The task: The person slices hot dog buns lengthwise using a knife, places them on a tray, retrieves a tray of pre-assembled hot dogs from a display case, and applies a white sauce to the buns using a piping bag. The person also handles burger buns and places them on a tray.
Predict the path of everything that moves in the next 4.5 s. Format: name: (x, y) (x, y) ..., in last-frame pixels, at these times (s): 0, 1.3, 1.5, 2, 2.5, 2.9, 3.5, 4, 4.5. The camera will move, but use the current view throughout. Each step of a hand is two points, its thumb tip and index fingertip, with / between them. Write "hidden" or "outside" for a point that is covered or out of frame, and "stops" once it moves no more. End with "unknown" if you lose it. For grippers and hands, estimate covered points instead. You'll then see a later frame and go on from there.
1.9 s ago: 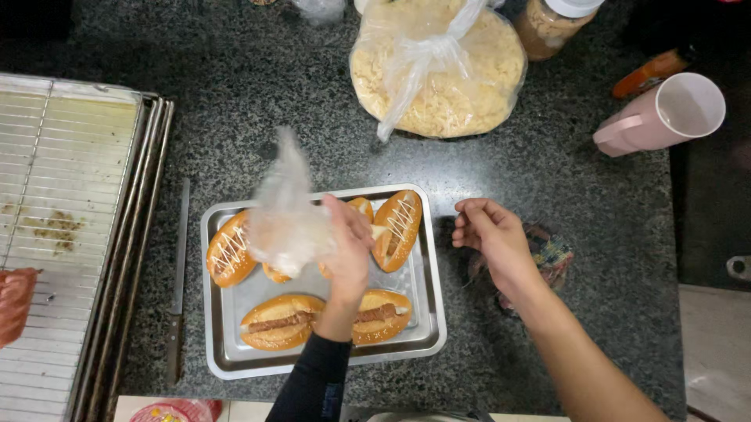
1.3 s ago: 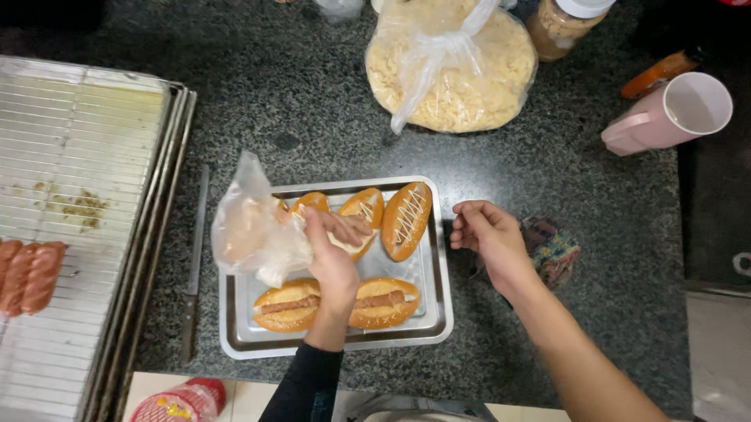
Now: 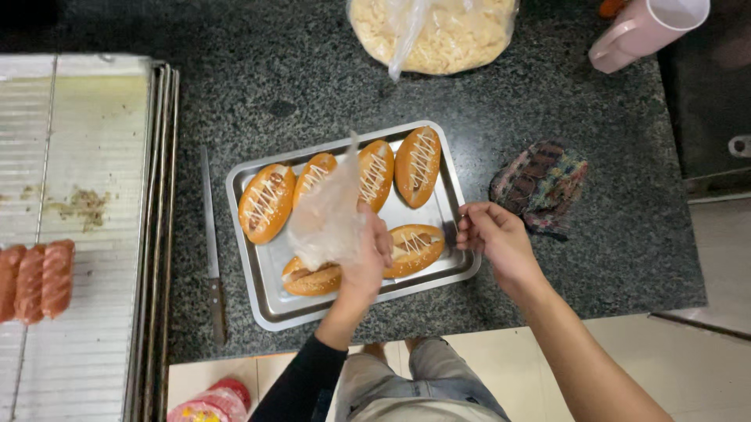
clear piping bag of white sauce: (334, 226) (287, 249) (264, 242) (285, 255) (264, 265) (239, 269) (195, 228) (247, 182) (364, 104)
left hand: (356, 202)/(373, 230) (293, 231)/(317, 251) (285, 230)/(305, 238) (274, 240)/(295, 256) (231, 248)/(260, 269) (211, 255)/(246, 272) (66, 253)/(114, 285) (202, 192)/(268, 241) (526, 65)/(542, 105)
right hand: (476, 208)/(462, 213) (413, 205)/(403, 212) (412, 205)/(402, 212) (399, 210)/(390, 218) (382, 213)/(374, 222) (370, 214)/(362, 222) (291, 254)/(283, 238) (408, 222)/(406, 212) (553, 179)/(527, 162)

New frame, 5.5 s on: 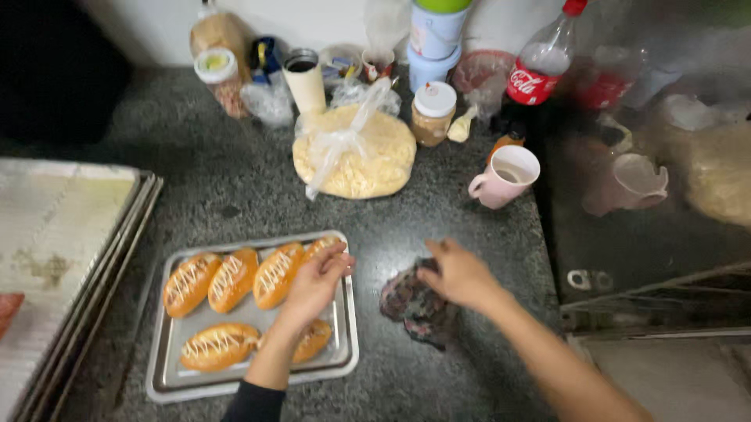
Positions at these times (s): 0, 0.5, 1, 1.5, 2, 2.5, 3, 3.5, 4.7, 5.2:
steel tray of hot dogs: (255, 314) (255, 314) (265, 313) (236, 345) outside hidden hidden hidden hidden hidden
left hand: (346, 261)/(347, 251) (169, 352)/(177, 341) (175, 370)/(171, 361) outside/(134, 404) outside unknown
right hand: (422, 274)/(429, 246) (391, 295)/(396, 261) (365, 308)/(375, 302) (375, 304)/(359, 319) (54, 412)/outside outside unknown

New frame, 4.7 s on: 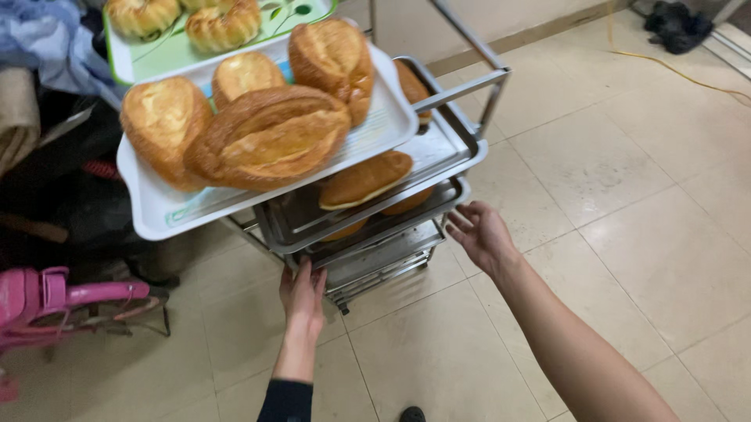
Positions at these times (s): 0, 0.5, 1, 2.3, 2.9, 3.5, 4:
steel tray of hot dogs: (373, 217) (328, 185) hidden hidden hidden hidden hidden
left hand: (307, 265)/(293, 260) (561, 243)/(558, 233) outside unknown
right hand: (468, 206)/(458, 205) outside outside unknown

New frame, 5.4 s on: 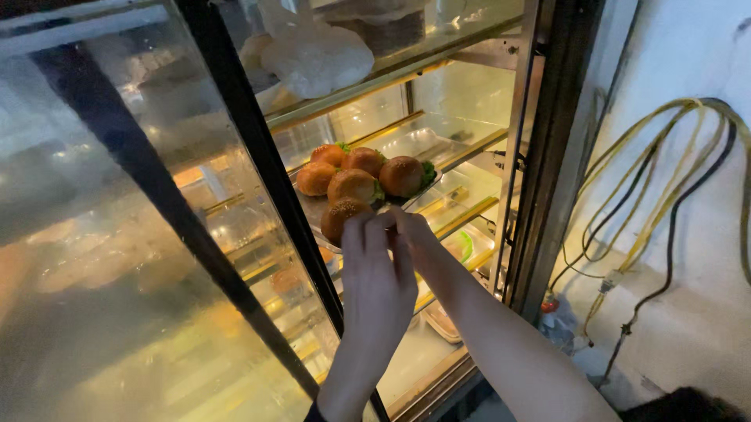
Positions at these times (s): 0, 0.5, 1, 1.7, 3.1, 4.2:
sliding glass display case door: (153, 252) (153, 252) (239, 294) (353, 268) hidden hidden
steel tray of burgers: (361, 190) (461, 249) (666, 378) outside hidden hidden
left hand: (401, 241)/(391, 218) (315, 335)/(311, 322) (375, 293)/(372, 277) (503, 275)/(501, 224) unknown
right hand: (388, 218)/(385, 224) (540, 288)/(530, 288) outside outside unknown

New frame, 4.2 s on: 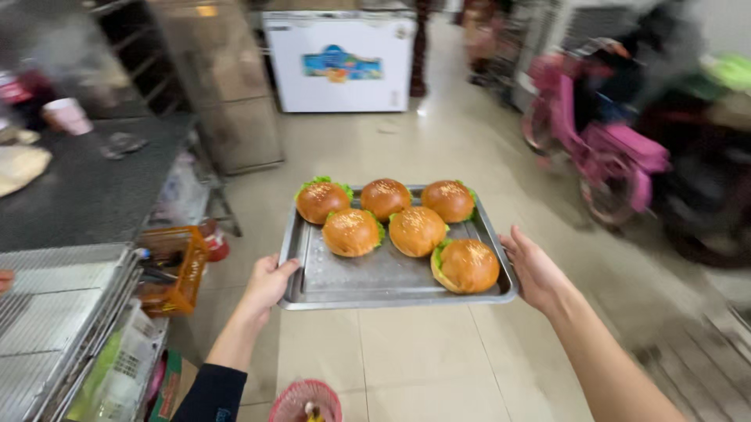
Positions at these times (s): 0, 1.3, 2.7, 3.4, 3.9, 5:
steel tray of burgers: (393, 244) (182, 74) (140, 50) stops
left hand: (297, 261)/(302, 262) (182, 164)/(178, 166) (185, 148)/(191, 153) (343, 172)/(340, 187) (565, 179)/(566, 193) (733, 342)/(715, 351)
right hand: (515, 224)/(486, 237) (217, 104)/(217, 118) (124, 115)/(122, 120) (216, 183)/(224, 188) (535, 321)/(540, 329) outside

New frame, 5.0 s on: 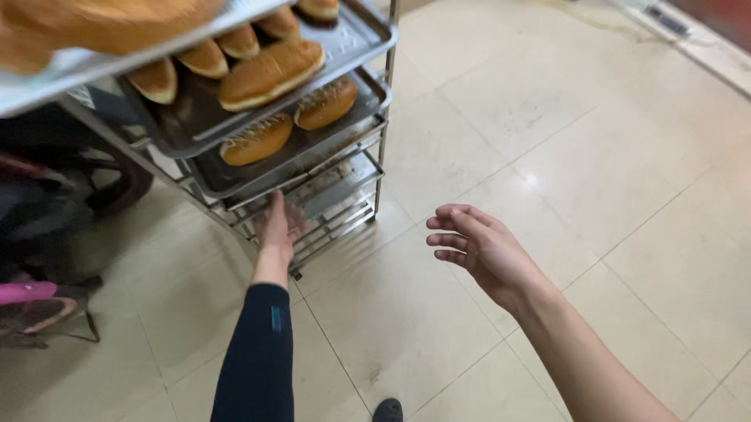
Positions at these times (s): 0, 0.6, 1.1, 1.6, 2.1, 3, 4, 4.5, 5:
large stained baking sheet: (303, 178) (330, 193) (304, 217) outside hidden hidden hidden hidden hidden
left hand: (277, 190)/(286, 203) (308, 237)/(306, 231) (312, 304)/(310, 297) outside/(294, 412) outside unknown
right hand: (455, 210)/(439, 215) (461, 224)/(448, 227) (487, 242)/(477, 240) (584, 394)/(550, 385) outside unknown

